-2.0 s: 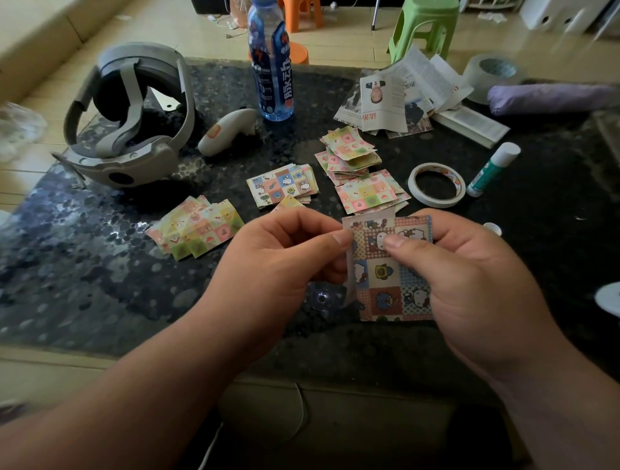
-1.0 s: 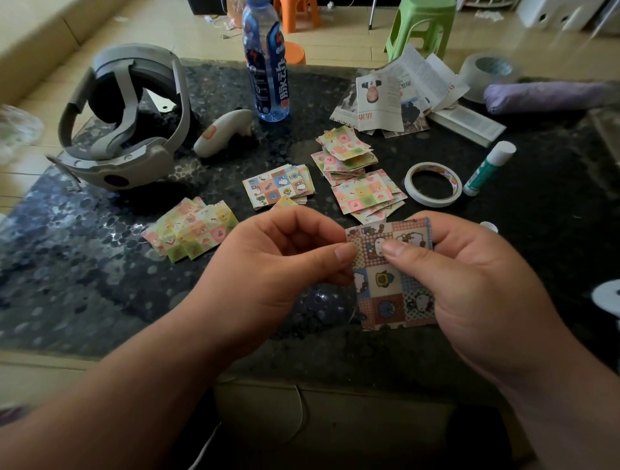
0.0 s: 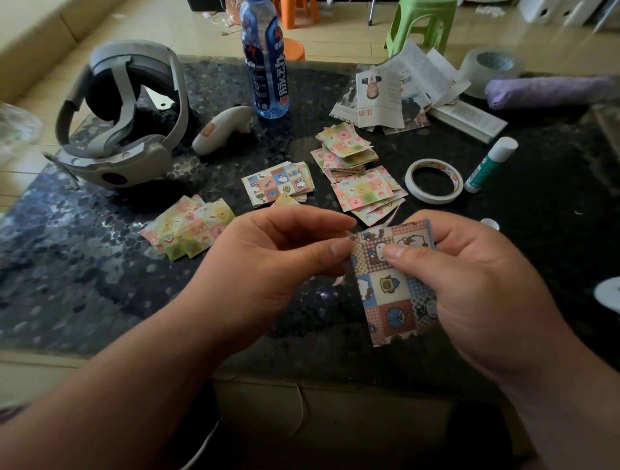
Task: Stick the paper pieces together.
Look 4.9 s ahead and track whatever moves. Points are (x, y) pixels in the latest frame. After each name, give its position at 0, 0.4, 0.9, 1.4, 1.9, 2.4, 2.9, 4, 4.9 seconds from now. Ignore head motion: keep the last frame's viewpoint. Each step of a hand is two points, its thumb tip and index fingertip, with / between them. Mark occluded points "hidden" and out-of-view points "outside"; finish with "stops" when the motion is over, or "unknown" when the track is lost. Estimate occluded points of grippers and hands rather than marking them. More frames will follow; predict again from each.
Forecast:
blue and red cartoon patchwork paper pieces: (397, 282) (395, 283) (391, 272) (391, 273) (385, 275) (371, 258) (370, 266) (370, 270) (369, 277)
left hand: (359, 252)/(358, 228) (349, 243)/(348, 231) (342, 237)/(349, 236) (350, 240)/(354, 240) (345, 241)/(352, 239) (331, 228)/(335, 235) (338, 237)/(342, 240) (340, 240)/(345, 234) (345, 236)/(348, 243)
right hand: (387, 241)/(367, 244) (378, 257)/(365, 251) (387, 240)/(366, 239) (387, 241)/(369, 242) (381, 245)/(366, 251) (382, 219)/(371, 225) (377, 237)/(366, 242) (378, 236)/(373, 248) (369, 242)/(369, 254)

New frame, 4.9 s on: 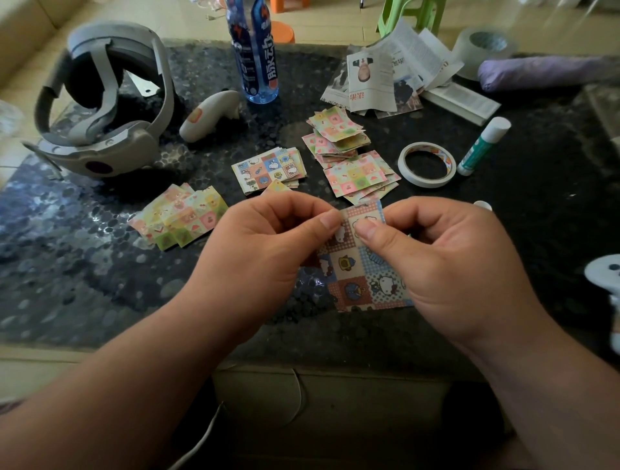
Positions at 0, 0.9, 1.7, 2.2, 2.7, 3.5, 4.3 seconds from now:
blue and red cartoon patchwork paper pieces: (360, 258) (353, 261) (353, 261) (353, 264) (353, 266) (345, 263) (337, 267)
left hand: (336, 217)/(339, 224) (339, 222)/(344, 224) (343, 217)/(348, 228) (349, 224)/(350, 228) (351, 225)/(349, 228) (347, 226)/(356, 232) (330, 220)/(332, 229)
right hand: (360, 223)/(360, 235) (361, 225)/(362, 242) (359, 224)/(364, 242) (360, 226)/(363, 243) (360, 226)/(363, 243) (355, 239)/(361, 251) (354, 246)/(359, 262)

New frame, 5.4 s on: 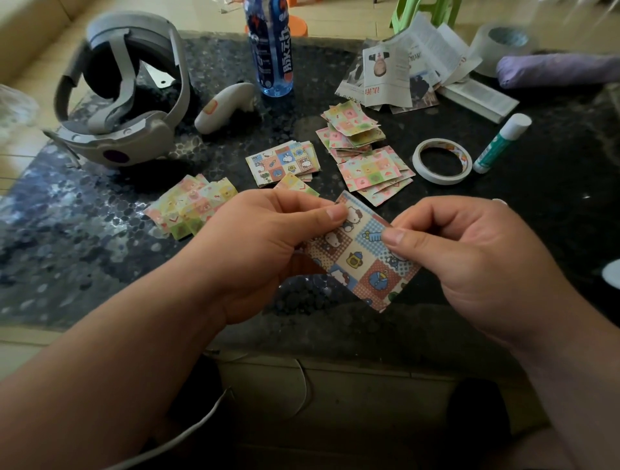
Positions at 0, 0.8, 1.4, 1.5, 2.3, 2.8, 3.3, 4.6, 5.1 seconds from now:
blue and red cartoon patchwork paper pieces: (362, 252) (368, 240) (375, 224) (371, 224) (383, 219) (372, 226) (393, 207) (403, 222) (407, 230)
left hand: (342, 219)/(343, 229) (339, 212)/(341, 228) (347, 225)/(350, 240) (347, 226)/(349, 238) (372, 193)/(353, 123) (356, 180)/(355, 174) (352, 206)/(345, 193) (380, 213)/(376, 220) (375, 221)/(379, 237)
right hand: (385, 231)/(387, 248) (393, 222)/(394, 239) (395, 211)/(398, 230) (392, 212)/(391, 229) (372, 213)/(345, 211) (360, 219)/(345, 231) (411, 185)/(368, 210) (417, 192)/(410, 201) (419, 192)/(419, 212)

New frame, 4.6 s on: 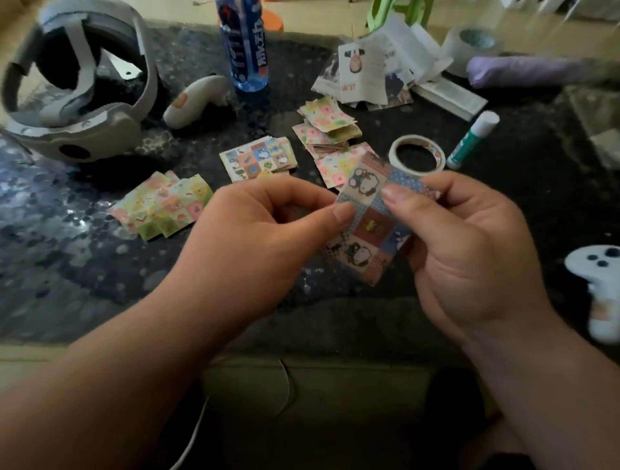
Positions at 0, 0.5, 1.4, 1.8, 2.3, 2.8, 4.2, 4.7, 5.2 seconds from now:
blue and red cartoon patchwork paper pieces: (380, 217) (382, 224) (374, 244) (371, 242) (365, 244) (329, 226) (326, 269) stops
left hand: (356, 208)/(352, 215) (351, 217)/(355, 233) (364, 212)/(373, 221) (361, 209)/(363, 219) (346, 194)/(354, 212) (310, 186)/(320, 199) (368, 358)/(338, 272) (355, 379)/(338, 274) (354, 356)/(339, 256)
right hand: (393, 186)/(386, 196) (394, 186)/(395, 207) (386, 198)/(383, 218) (383, 200)/(378, 211) (379, 204)/(375, 217) (343, 231)/(342, 234) (337, 285)/(353, 281) (330, 374)/(327, 282) (327, 373)/(325, 282)

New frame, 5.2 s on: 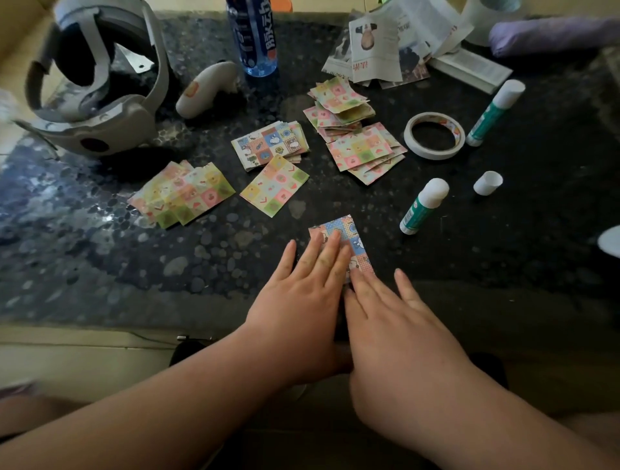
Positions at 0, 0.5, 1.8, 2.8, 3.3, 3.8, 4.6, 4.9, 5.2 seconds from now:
blue and red cartoon patchwork paper pieces: (340, 249) (340, 249) (340, 249) (336, 255) (353, 291) (348, 307) (344, 260) (349, 262) (344, 274)
left hand: (369, 337)/(353, 238) (369, 360)/(369, 247) (359, 368)/(360, 247) (375, 343)/(357, 250) (363, 355)/(365, 299) (375, 312)/(364, 310) (326, 246)/(332, 255) (337, 252)/(338, 262) (337, 235)/(348, 237)
right hand: (342, 354)/(339, 264) (345, 332)/(342, 274) (361, 321)/(361, 233) (345, 290)/(340, 217) (382, 265)/(364, 249) (394, 245)/(381, 240) (346, 223)/(335, 235) (355, 219)/(345, 233) (349, 229)/(340, 245)

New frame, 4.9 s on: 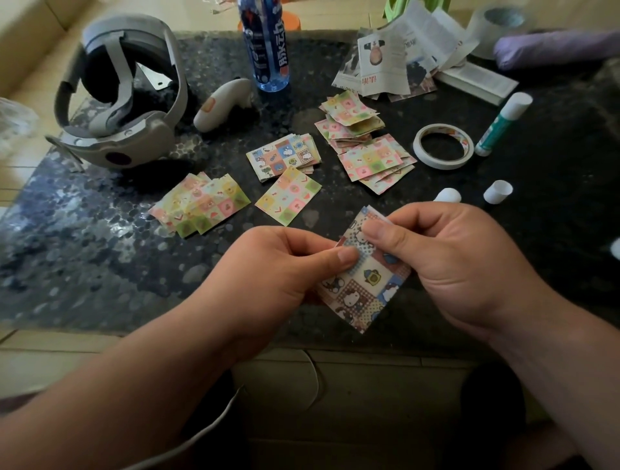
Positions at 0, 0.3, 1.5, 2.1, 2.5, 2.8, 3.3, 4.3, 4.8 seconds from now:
blue and red cartoon patchwork paper pieces: (365, 269) (361, 281) (358, 286) (360, 281) (362, 276) (361, 284) (354, 282) (361, 272) (370, 265)
left hand: (356, 259)/(356, 269) (357, 243)/(365, 245) (355, 236)/(361, 244) (354, 232)/(362, 241) (356, 228)/(362, 238) (363, 236)/(369, 243) (364, 233)/(360, 241) (358, 238)/(359, 250) (358, 244)/(368, 258)
right hand: (374, 228)/(362, 241) (369, 238)/(358, 253) (371, 249)/(359, 258) (370, 240)/(355, 254) (374, 237)/(365, 249) (374, 242)/(364, 251) (374, 236)/(361, 252) (385, 232)/(371, 246) (391, 226)/(379, 235)

